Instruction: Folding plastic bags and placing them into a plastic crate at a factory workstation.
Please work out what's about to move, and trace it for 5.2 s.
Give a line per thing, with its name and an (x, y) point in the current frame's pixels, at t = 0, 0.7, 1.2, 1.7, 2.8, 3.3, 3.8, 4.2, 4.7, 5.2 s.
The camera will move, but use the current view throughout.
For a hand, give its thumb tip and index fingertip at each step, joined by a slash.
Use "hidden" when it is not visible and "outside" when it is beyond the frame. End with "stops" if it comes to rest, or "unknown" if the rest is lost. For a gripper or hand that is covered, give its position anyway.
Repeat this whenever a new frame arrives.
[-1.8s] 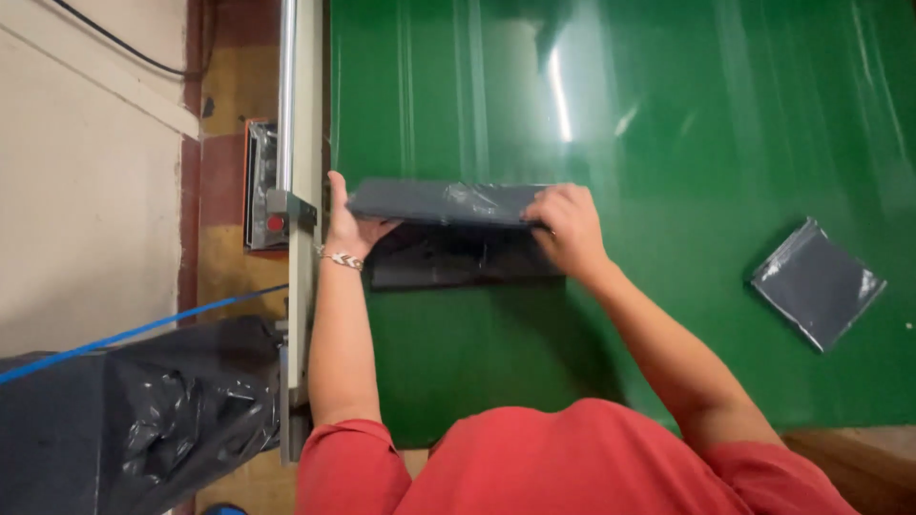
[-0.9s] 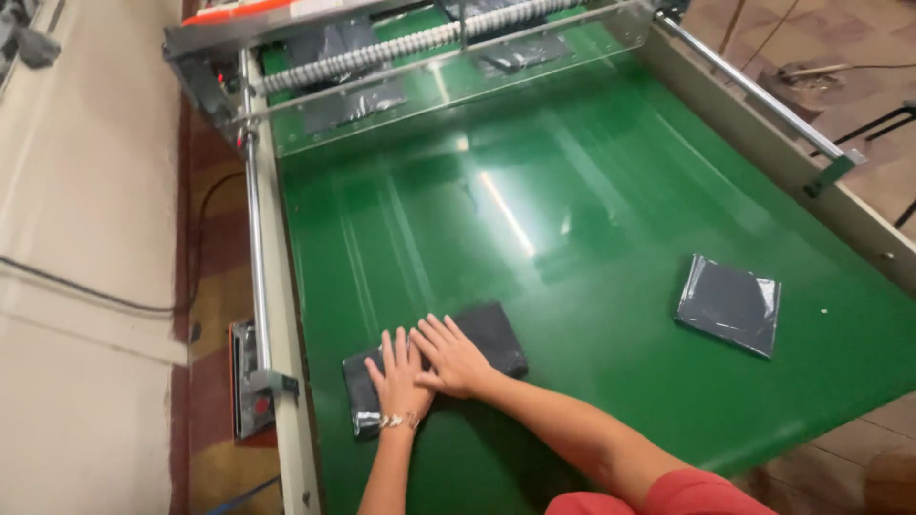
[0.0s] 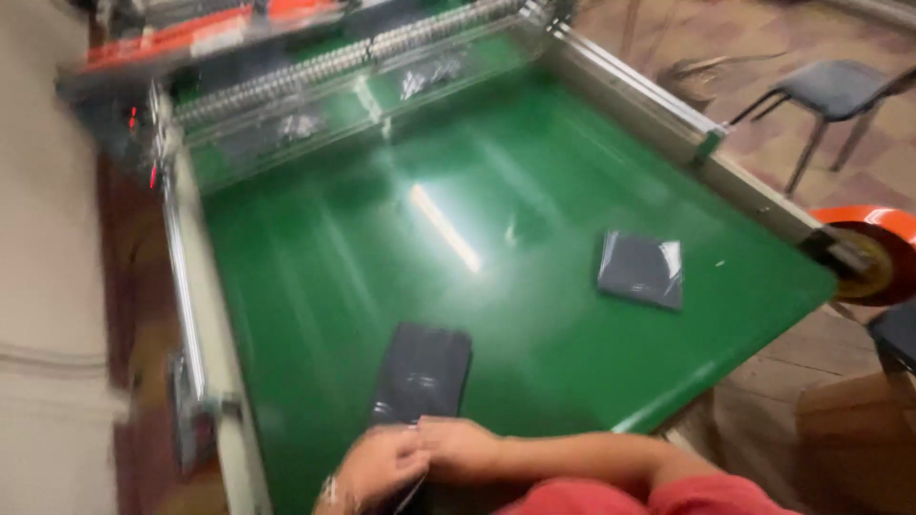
black plastic bag: (419, 393) (435, 387) (551, 341) (670, 285) (631, 271) (703, 290) (743, 351) outside outside outside
black plastic bag: (640, 269) (640, 269) (640, 269) (651, 240) (648, 255) hidden hidden hidden hidden hidden
left hand: (420, 458)/(409, 455) (402, 378)/(386, 382) (519, 339)/(510, 336) (643, 275)/(630, 279) (615, 252)/(590, 253) (693, 290)/(690, 277) (705, 333)/(679, 322) (901, 434)/(885, 428) outside outside
right hand: (421, 471)/(398, 463) (451, 386)/(450, 392) (569, 350)/(572, 321) (709, 286)/(711, 281) (654, 272)/(662, 261) (697, 293)/(696, 239) (774, 342)/(769, 338) outside outside outside

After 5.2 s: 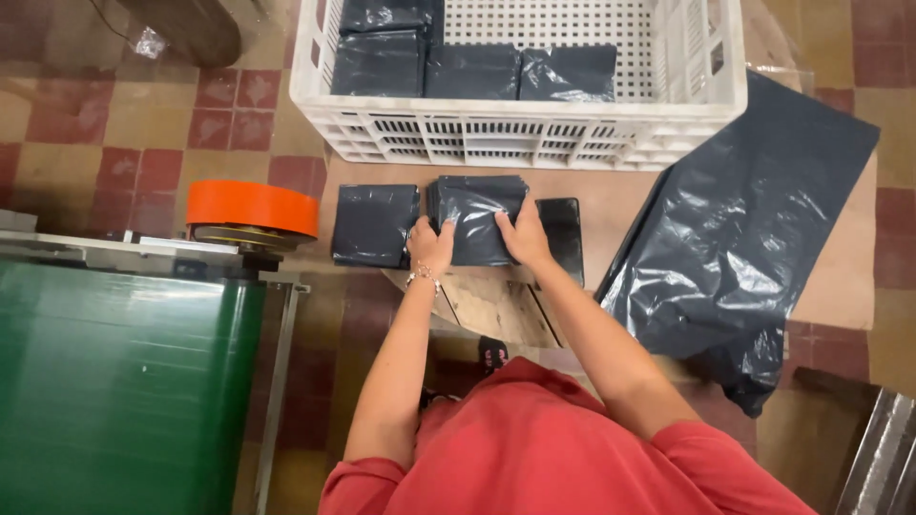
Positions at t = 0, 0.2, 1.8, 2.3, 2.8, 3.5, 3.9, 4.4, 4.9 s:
black plastic bag: (479, 220) (478, 220) outside (492, 24) hidden hidden hidden hidden hidden
stack of folded black bags: (477, 222) (476, 222) outside (493, 28) hidden hidden hidden hidden hidden
black plastic bag: hidden hidden hidden hidden outside outside outside outside (50, 469)
left hand: (451, 222)/(427, 221) (457, 204)/(427, 220) unknown
right hand: (496, 208)/(520, 189) (494, 207)/(519, 189) outside (492, 25)/(527, 18) outside (227, 367)/(236, 330) (169, 380)/(169, 356) (133, 445)/(99, 429) (9, 387)/(9, 367)

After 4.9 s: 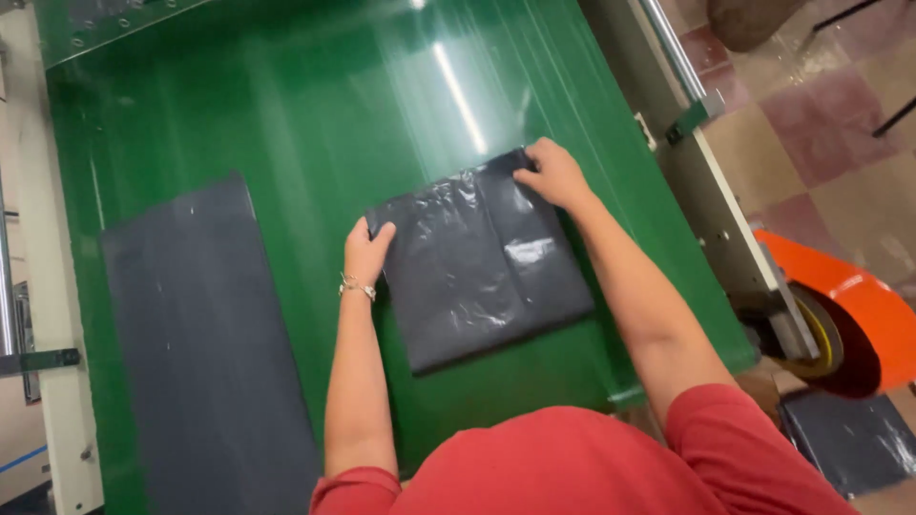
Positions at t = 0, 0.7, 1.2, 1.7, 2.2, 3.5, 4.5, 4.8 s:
black plastic bag: (479, 265) (475, 259) (474, 301) (485, 308) (484, 304) (516, 308) stops
black plastic bag: (208, 358) (208, 358) (208, 358) (208, 358) (208, 358) (208, 358) (197, 322) (228, 258)
left hand: (392, 226)/(384, 220) (452, 248)/(462, 246) (368, 291)/(396, 280) (496, 307)/(478, 269) (439, 359)/(432, 360) (389, 475)/(350, 419) (82, 389)/(73, 385) (92, 233)/(89, 228)
right hand: (514, 174)/(528, 162) (511, 175)/(519, 163) (566, 306)/(556, 305) (447, 317)/(451, 268) (474, 344)/(465, 295) (421, 446)/(393, 409) (274, 360)/(280, 357) (204, 203)/(209, 193)

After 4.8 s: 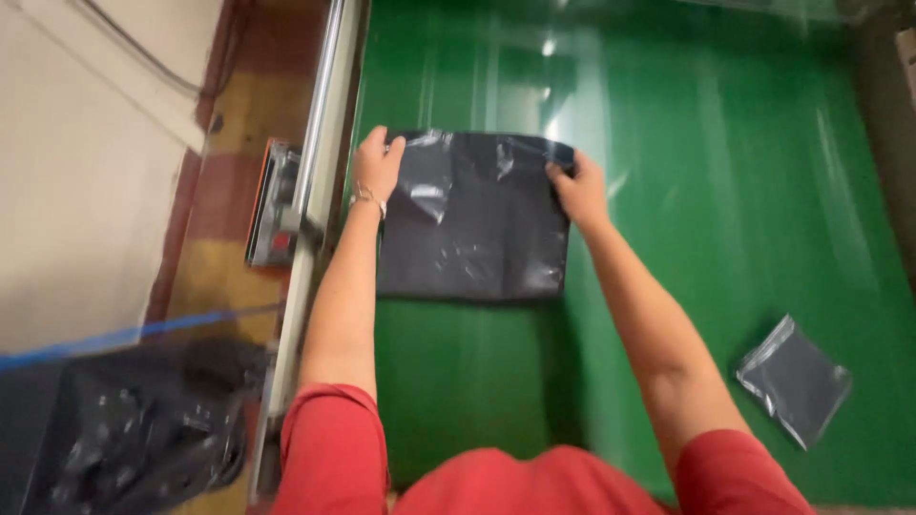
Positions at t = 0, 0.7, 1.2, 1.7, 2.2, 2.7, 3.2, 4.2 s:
black plastic bag: (477, 215) (466, 229) (448, 252) (453, 251) (455, 259) (462, 254) (461, 290) (728, 359)
left hand: (403, 139)/(392, 132) (462, 175)/(458, 184) (348, 182)/(389, 201) (383, 232)/(365, 204) (453, 260)/(428, 216) (407, 294)/(402, 296) (406, 260)/(428, 287) (710, 343)/(693, 329)
right hand: (547, 163)/(552, 156) (517, 167)/(527, 159) (526, 254)/(519, 249) (520, 290)/(515, 278) (463, 269)/(486, 221) (436, 324)/(430, 281) (492, 317)/(483, 311) (769, 395)/(818, 375)

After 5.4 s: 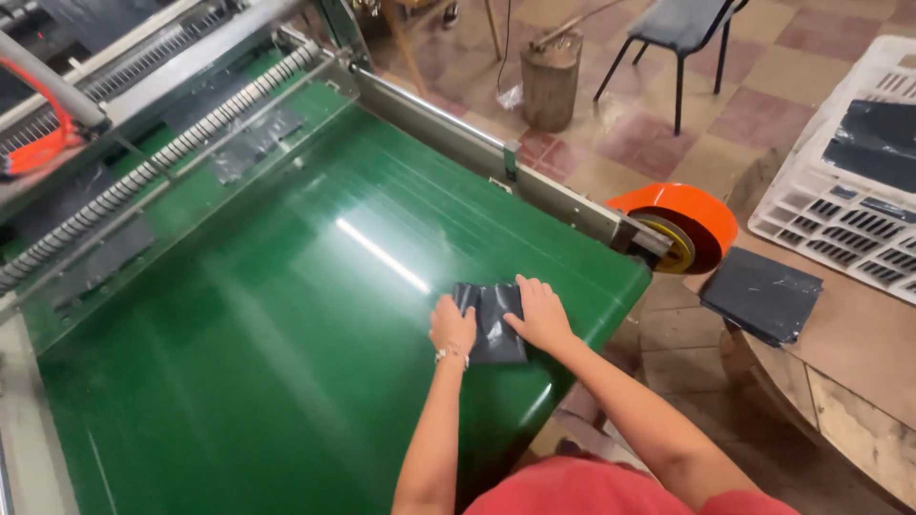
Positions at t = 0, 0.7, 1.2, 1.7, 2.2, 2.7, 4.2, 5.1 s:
black plastic bag: (491, 322) (582, 410) (833, 375) (851, 342) (871, 349) stops
left hand: (471, 307)/(455, 305) (587, 386)/(581, 368) (670, 399)/(670, 398) (687, 427)/(686, 426) (654, 440)/(652, 437) (490, 513)/outside (457, 471)/(449, 486) (514, 432)/(491, 407)
right hand: (507, 318)/(519, 277) (589, 393)/(593, 376) (884, 377)/(885, 372) (893, 342)/outside (772, 334)/(789, 313) (528, 420)/(520, 409) (512, 330)/(509, 326) (538, 291)/(546, 266)

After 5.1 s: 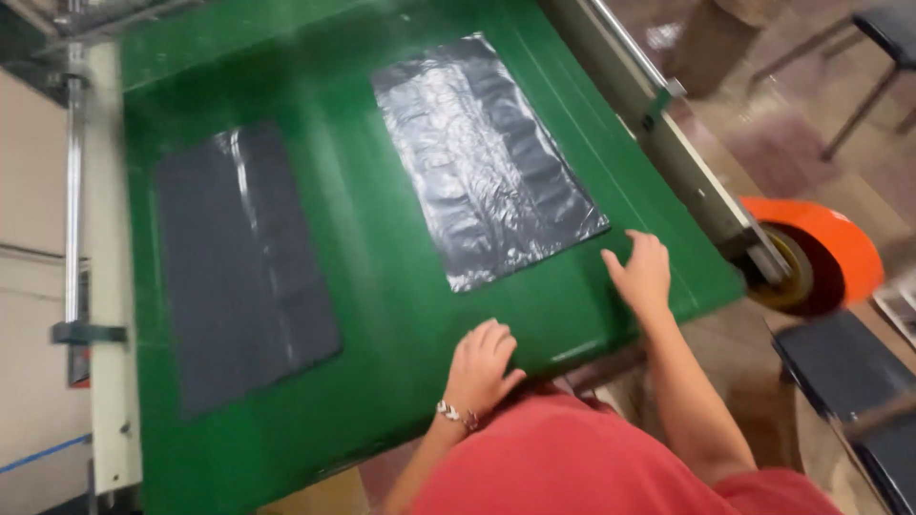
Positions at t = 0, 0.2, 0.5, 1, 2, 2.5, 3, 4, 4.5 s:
black plastic bag: (487, 160) (507, 218) (507, 230) (508, 230) (489, 244) (487, 245) (490, 255) (490, 264) (518, 276)
left hand: (522, 374)/(512, 343) (528, 386)/(518, 341) (526, 398)/(523, 357) (520, 373)/(514, 372) (412, 194)/(405, 195) (439, 191)/(428, 196) (383, 246)/(429, 241) (481, 300)/(442, 258) (520, 317)/(511, 320)
right hand: (607, 256)/(629, 235) (611, 286)/(648, 264) (622, 303)/(644, 303) (626, 299)/(640, 292) (522, 132)/(530, 153) (508, 172)/(515, 157) (563, 237)/(557, 232) (525, 244)/(540, 197) (509, 339)/(491, 322)

